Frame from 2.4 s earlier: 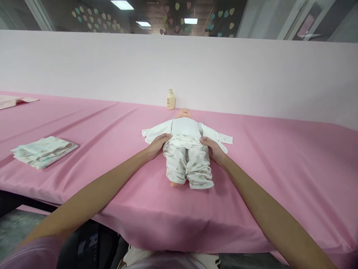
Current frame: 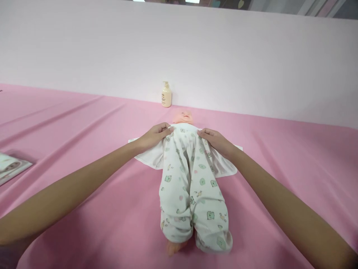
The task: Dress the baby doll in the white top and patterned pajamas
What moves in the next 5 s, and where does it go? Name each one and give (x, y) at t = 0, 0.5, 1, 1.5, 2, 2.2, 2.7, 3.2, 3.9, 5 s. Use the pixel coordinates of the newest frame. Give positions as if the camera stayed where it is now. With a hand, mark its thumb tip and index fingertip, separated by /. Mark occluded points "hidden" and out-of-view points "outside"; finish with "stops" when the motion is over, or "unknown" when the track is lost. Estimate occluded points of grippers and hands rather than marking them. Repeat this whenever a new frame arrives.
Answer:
patterned pajama pants: (190, 182) (190, 182) (192, 183) (190, 180) (188, 179) (188, 179) (188, 179) (187, 175) (186, 190) (191, 190)
left hand: (176, 128)/(171, 134) (170, 136)/(167, 143) (173, 136)/(168, 144) (174, 129)/(169, 133) (166, 147)/(167, 137) (163, 153)/(163, 144) (151, 238)/(159, 224) (158, 225)/(160, 222) (144, 256)/(143, 256) (188, 263)/(193, 266)
right hand: (196, 131)/(200, 139) (204, 139)/(196, 146) (205, 140)/(205, 145) (199, 127)/(201, 133) (208, 149)/(205, 138) (208, 155)/(205, 143) (217, 248)/(210, 242) (193, 230)/(189, 224) (197, 259)/(191, 261) (238, 268)/outside

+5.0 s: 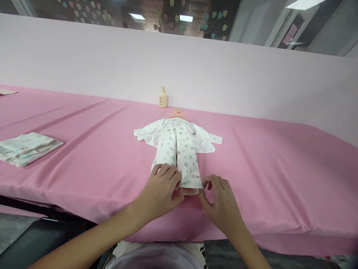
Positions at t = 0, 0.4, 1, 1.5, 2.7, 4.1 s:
patterned pajama pants: (178, 151) (176, 155) (177, 161) (178, 155) (178, 158) (182, 149)
left hand: (176, 187)/(178, 185) (167, 136)/(164, 136) (175, 122)/(168, 122) (174, 117)/(169, 120) (163, 129)/(165, 127) unknown
right hand: (204, 188)/(204, 188) (204, 157)/(205, 154) (181, 122)/(186, 123) (183, 119)/(184, 119) (193, 130)/(189, 130) (187, 135)/(185, 132)

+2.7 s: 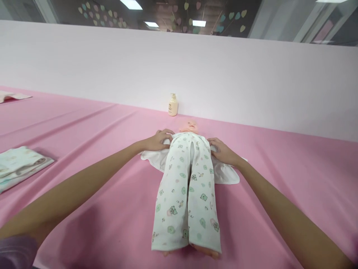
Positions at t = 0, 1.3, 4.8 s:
patterned pajama pants: (189, 187) (194, 174) (188, 176)
right hand: (209, 150)/(204, 148) (202, 158)/(198, 152) (204, 202)/(211, 176)

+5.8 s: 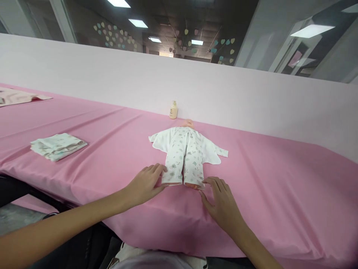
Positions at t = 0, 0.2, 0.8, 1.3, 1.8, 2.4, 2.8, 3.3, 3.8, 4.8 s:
patterned pajama pants: (185, 155) (184, 155) (184, 158) (184, 158) (184, 158) (184, 158) (184, 158) (185, 156) (188, 150) (182, 167)
left hand: (165, 183)/(165, 174) (164, 183)/(162, 184) (169, 155)/(170, 152) (168, 155)/(169, 154) (168, 157)/(167, 157) (166, 156)/(170, 154) (170, 152)/(168, 153) (185, 158)/(182, 161) (181, 150)/(182, 156) (199, 152)/(194, 151)
right hand: (204, 190)/(203, 183) (199, 190)/(196, 186) (203, 163)/(201, 162) (203, 158)/(203, 160) (203, 161)/(207, 165) (203, 160)/(205, 163) (205, 158)/(207, 163) (186, 165)/(191, 169) unknown

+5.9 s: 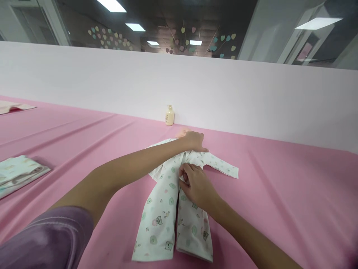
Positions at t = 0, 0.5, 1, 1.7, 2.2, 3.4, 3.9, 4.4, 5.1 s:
patterned pajama top: (195, 158) (191, 155) (185, 154) (163, 154) (175, 156) (183, 159) (182, 158) (183, 158) (181, 163)
left hand: (202, 151)/(200, 141) (191, 138)/(188, 140) (171, 146)/(168, 146) (142, 164)/(136, 165) (154, 151)/(150, 150) (164, 171)/(164, 172) (178, 159)/(178, 159) (182, 158)/(182, 158) (185, 156)/(179, 157)
right hand: (186, 181)/(182, 178) (185, 182)/(181, 181) (182, 178)/(182, 178) (165, 138)/(170, 140) (156, 147)/(158, 134) (186, 139)/(187, 137) (183, 159)/(191, 161) (179, 166)/(189, 165) (183, 155)/(190, 163)

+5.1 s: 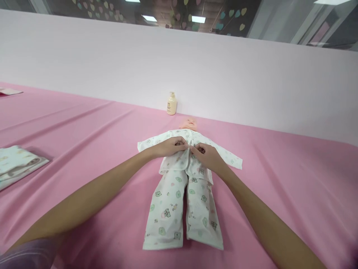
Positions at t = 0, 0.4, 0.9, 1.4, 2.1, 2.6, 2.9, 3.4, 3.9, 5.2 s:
left hand: (193, 147)/(186, 149) (191, 146)/(185, 148) (195, 148)/(190, 151) (194, 149)/(191, 151) (192, 147)/(190, 152) (193, 149)/(190, 152) (193, 150)/(189, 151) (188, 139)/(189, 135) (194, 138)/(191, 137) (194, 137)/(192, 138)
right hand: (191, 146)/(197, 155) (191, 149)/(198, 155) (194, 148)/(199, 153) (198, 152)/(195, 150) (192, 150)/(193, 150) (191, 151)/(193, 150) (190, 150)/(194, 150) (186, 140)/(199, 144) (197, 136)/(200, 138) (194, 139)/(196, 137)

